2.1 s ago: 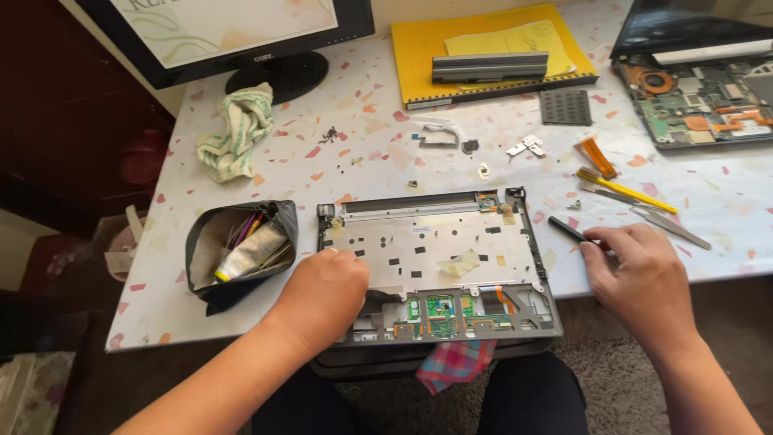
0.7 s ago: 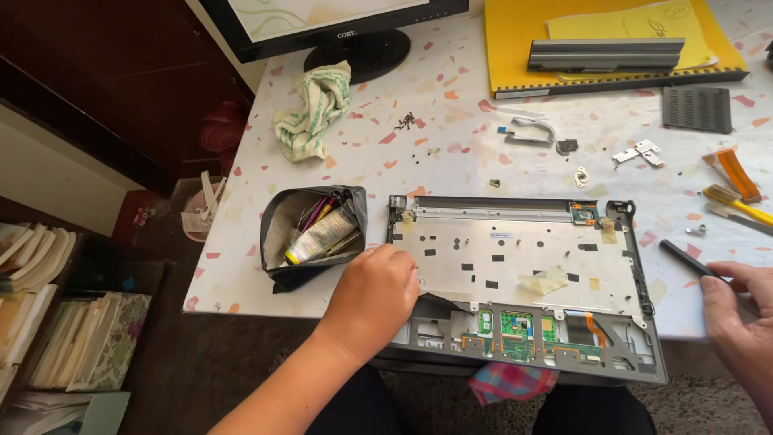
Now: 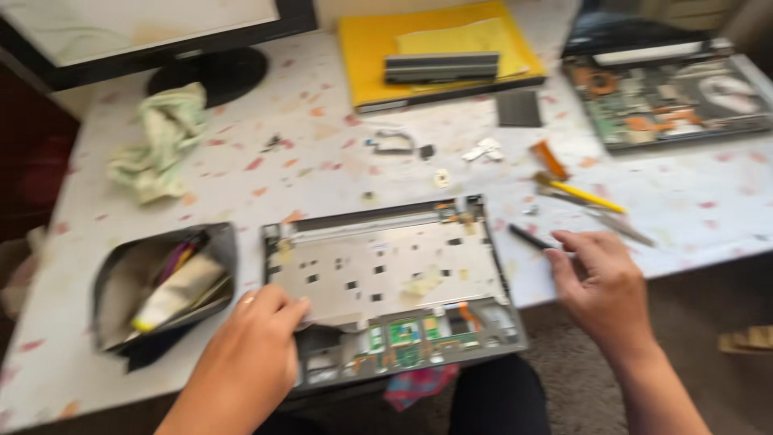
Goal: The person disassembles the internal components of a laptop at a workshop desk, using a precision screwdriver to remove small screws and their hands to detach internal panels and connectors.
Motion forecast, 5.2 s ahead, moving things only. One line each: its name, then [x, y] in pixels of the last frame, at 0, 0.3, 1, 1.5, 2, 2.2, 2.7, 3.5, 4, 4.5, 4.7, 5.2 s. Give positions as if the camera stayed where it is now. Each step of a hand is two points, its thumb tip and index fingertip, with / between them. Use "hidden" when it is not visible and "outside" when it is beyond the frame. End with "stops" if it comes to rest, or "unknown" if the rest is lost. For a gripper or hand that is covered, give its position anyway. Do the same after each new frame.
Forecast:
left hand: [278, 338]/[306, 313] [288, 361]/[307, 312] [286, 358]/[291, 326] [281, 357]/[292, 328] [347, 349]/[346, 309] [336, 336]/[344, 308] [347, 352]/[345, 310] [345, 358]/[345, 315] [342, 356]/[344, 311] [347, 355]/[347, 316] [343, 355]/[347, 316] [338, 356]/[343, 313]
right hand: [559, 250]/[558, 233] [618, 230]/[609, 218] [363, 321]/[345, 304] [339, 307]/[318, 310] [379, 297]/[377, 299] [382, 306]/[382, 307] [388, 299]/[390, 306] [402, 297]/[400, 304] [384, 300]/[386, 305] [380, 293]/[397, 295] [387, 290]/[399, 290] [401, 295]/[402, 290]

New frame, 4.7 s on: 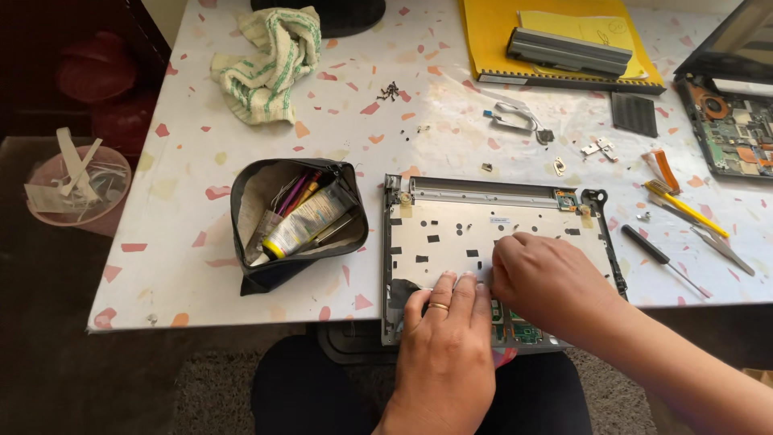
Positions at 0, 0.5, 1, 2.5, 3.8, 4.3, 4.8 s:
left hand: [483, 324]/[484, 286] [481, 324]/[482, 283] [487, 333]/[481, 284] [478, 329]/[479, 283] [489, 333]/[479, 279] [487, 330]/[478, 282] [491, 339]/[477, 284]
right hand: [502, 268]/[516, 271] [514, 276]/[517, 271] [525, 268]/[526, 268] [479, 260]/[482, 262] [483, 250]/[482, 250] [484, 248]/[470, 253] [470, 248]/[474, 255]

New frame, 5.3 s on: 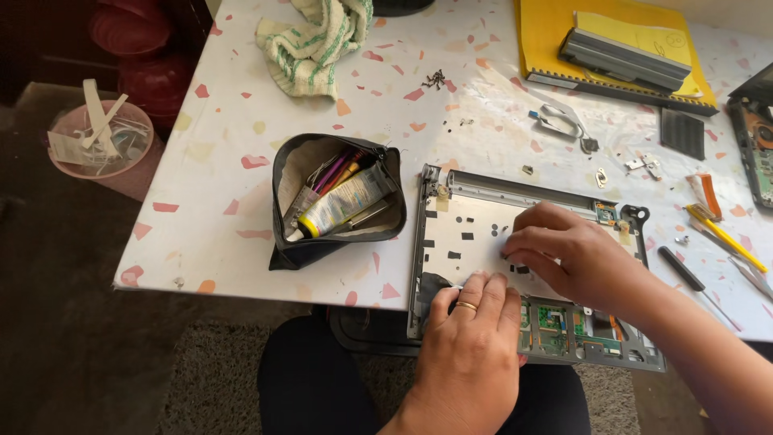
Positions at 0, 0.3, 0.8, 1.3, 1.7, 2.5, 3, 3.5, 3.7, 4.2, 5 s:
left hand: [517, 337]/[514, 290] [522, 348]/[515, 289] [516, 341]/[514, 290] [523, 347]/[517, 288] [517, 335]/[518, 291] [516, 338]/[516, 294] [510, 335]/[513, 292] [521, 351]/[509, 291] [521, 353]/[510, 292] [514, 337]/[513, 293] [512, 335]/[512, 294]
right hand: [518, 253]/[507, 256] [515, 254]/[512, 258] [504, 243]/[508, 247] [515, 247]/[525, 246] [508, 247]/[529, 245] [465, 248]/[494, 250] [484, 235]/[499, 249] [478, 230]/[489, 240] [473, 236]/[495, 242] [475, 230]/[486, 224] [498, 246]/[470, 233]

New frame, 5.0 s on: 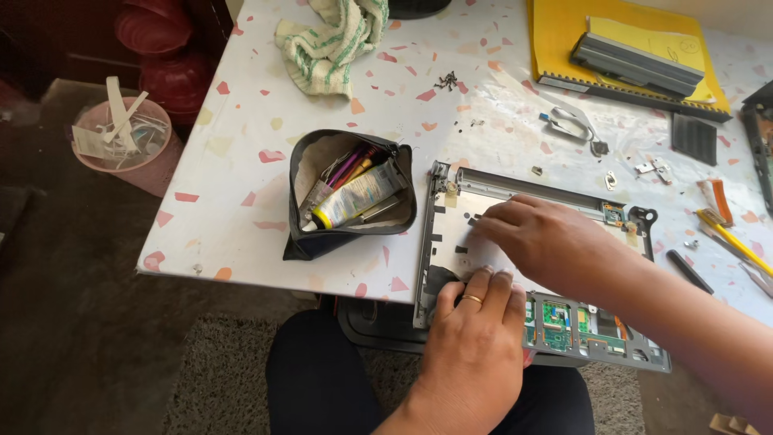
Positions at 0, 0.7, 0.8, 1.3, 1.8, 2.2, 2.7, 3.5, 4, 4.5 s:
left hand: [516, 331]/[518, 291] [516, 323]/[527, 289] [521, 329]/[525, 288] [526, 340]/[518, 301] [525, 341]/[520, 284] [531, 353]/[519, 285] stops
right hand: [505, 244]/[478, 231] [541, 239]/[533, 232] [506, 253]/[502, 247] [452, 241]/[465, 253] [444, 248]/[459, 254] [448, 241]/[465, 249] [449, 239]/[473, 249] [453, 241]/[445, 229] [453, 239]/[444, 226] [485, 240]/[444, 232]

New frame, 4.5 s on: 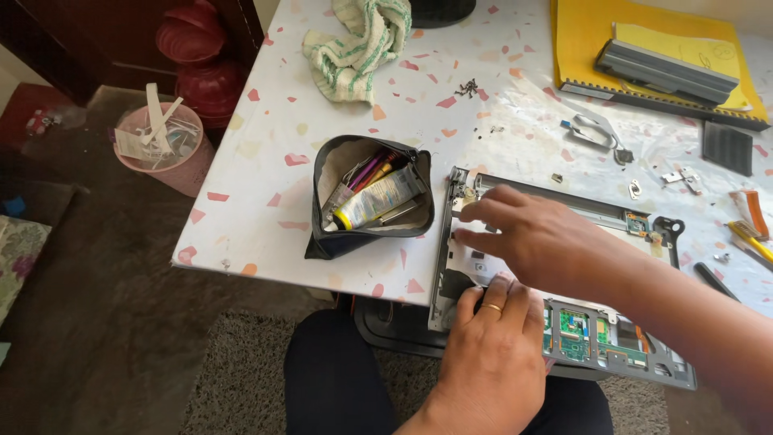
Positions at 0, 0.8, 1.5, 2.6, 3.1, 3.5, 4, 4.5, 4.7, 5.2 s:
left hand: [548, 357]/[535, 292] [536, 338]/[536, 293] [539, 352]/[535, 294] [534, 333]/[534, 294] [538, 342]/[535, 294] [543, 339]/[544, 295] [535, 339]/[550, 293] stops
right hand: [501, 245]/[460, 236] [465, 215]/[481, 228] [473, 214]/[473, 222] [476, 228]/[467, 218] [475, 238]/[458, 223] [535, 205]/[484, 192] [681, 265]/[675, 263] [663, 268]/[651, 272] [665, 266]/[656, 270] [653, 257]/[657, 257]

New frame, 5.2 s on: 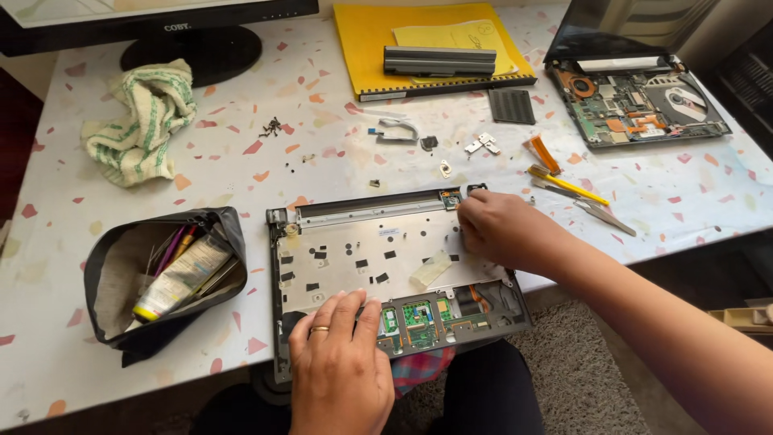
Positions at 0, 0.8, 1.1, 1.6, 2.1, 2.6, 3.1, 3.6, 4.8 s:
right hand: [471, 226]/[473, 225] [467, 227]/[460, 230] [461, 225]/[464, 227] [487, 213]/[467, 208] [469, 223]/[468, 228] [472, 228]/[466, 232] [478, 228]/[471, 234] [490, 232]/[479, 236] [479, 231]/[481, 236]

